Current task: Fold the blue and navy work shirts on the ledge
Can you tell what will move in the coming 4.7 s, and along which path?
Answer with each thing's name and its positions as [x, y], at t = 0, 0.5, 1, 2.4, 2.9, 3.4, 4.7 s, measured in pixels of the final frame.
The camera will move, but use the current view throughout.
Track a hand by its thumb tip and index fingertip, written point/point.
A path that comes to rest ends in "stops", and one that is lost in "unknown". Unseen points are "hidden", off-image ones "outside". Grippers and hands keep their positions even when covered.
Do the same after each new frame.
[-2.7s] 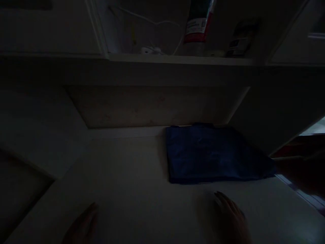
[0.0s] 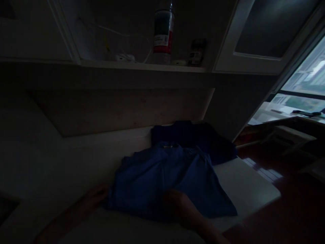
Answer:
blue work shirt with thin yellow stripes: [168, 182] [161, 185] [170, 212] [91, 195] [104, 186] [89, 186] [99, 178]
left hand: [108, 187]/[109, 188] [125, 172]/[126, 166] [113, 204]/[116, 203] [47, 172]/[49, 176] [89, 156]/[85, 154] [53, 148]/[57, 141] [92, 139]/[87, 134]
right hand: [167, 197]/[165, 201] [201, 161]/[201, 158] [246, 208]/[243, 225] [131, 148]/[133, 142] [143, 149]/[142, 149] [128, 176]/[123, 170] [121, 173]/[118, 170]

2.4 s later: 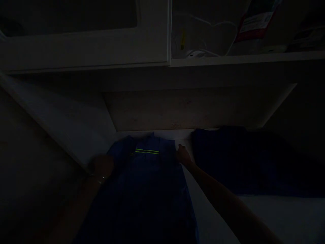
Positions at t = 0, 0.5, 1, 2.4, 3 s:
blue work shirt with thin yellow stripes: [142, 190] [150, 182] [144, 180] [148, 174] [145, 167]
left hand: [111, 160]/[111, 164] [135, 151]/[131, 148] [114, 140]/[116, 135] [138, 136]/[133, 131] [166, 152]/[166, 152]
right hand: [174, 149]/[174, 144] [185, 153]/[183, 153] [173, 179]/[167, 172] [165, 174]/[162, 170] [197, 237]/[191, 232]

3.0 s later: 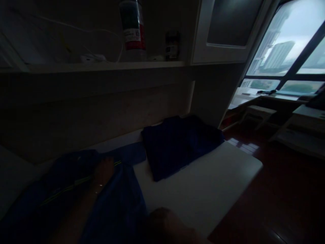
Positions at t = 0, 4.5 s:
blue work shirt with thin yellow stripes: [81, 197] [137, 152]
navy work shirt with wide reflective band: [180, 144] [73, 232]
left hand: [114, 164]/[116, 163] outside
right hand: [147, 233]/[143, 231] [125, 166]/[127, 160]

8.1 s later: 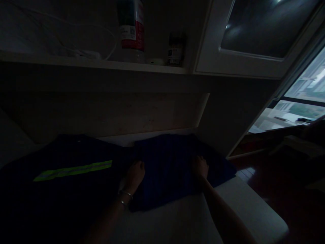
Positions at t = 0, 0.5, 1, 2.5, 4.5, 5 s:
navy work shirt with double reflective stripe: [175, 168] [185, 180] [198, 223] [193, 228] outside outside
left hand: [143, 163]/[144, 167] [170, 223]/[168, 217] outside/[169, 235] [139, 200]/[142, 194] unknown
right hand: [194, 158]/[193, 159] [229, 183]/[224, 184] [259, 200]/[249, 187] unknown

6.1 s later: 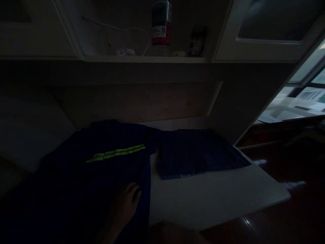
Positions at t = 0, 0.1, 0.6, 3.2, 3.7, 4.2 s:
navy work shirt with white chest logos: [198, 153] [198, 153] [190, 153] [209, 178] [204, 191] [79, 173]
left hand: [139, 190]/[140, 186] [145, 183]/[146, 183] [163, 152]/[162, 156] [175, 162]/[173, 158] [126, 193]/[133, 184] outside
right hand: outside [160, 219]/[153, 221] [212, 144]/[214, 148] [219, 147]/[221, 150] unknown

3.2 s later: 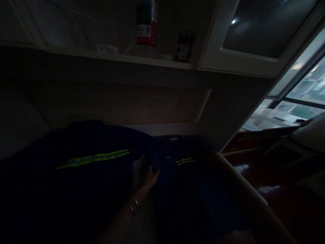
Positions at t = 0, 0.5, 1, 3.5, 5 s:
navy work shirt with white chest logos: [193, 188] [177, 217] [22, 190] [49, 214] [49, 214]
left hand: [159, 170]/[158, 166] [87, 216]/[103, 200] outside unknown

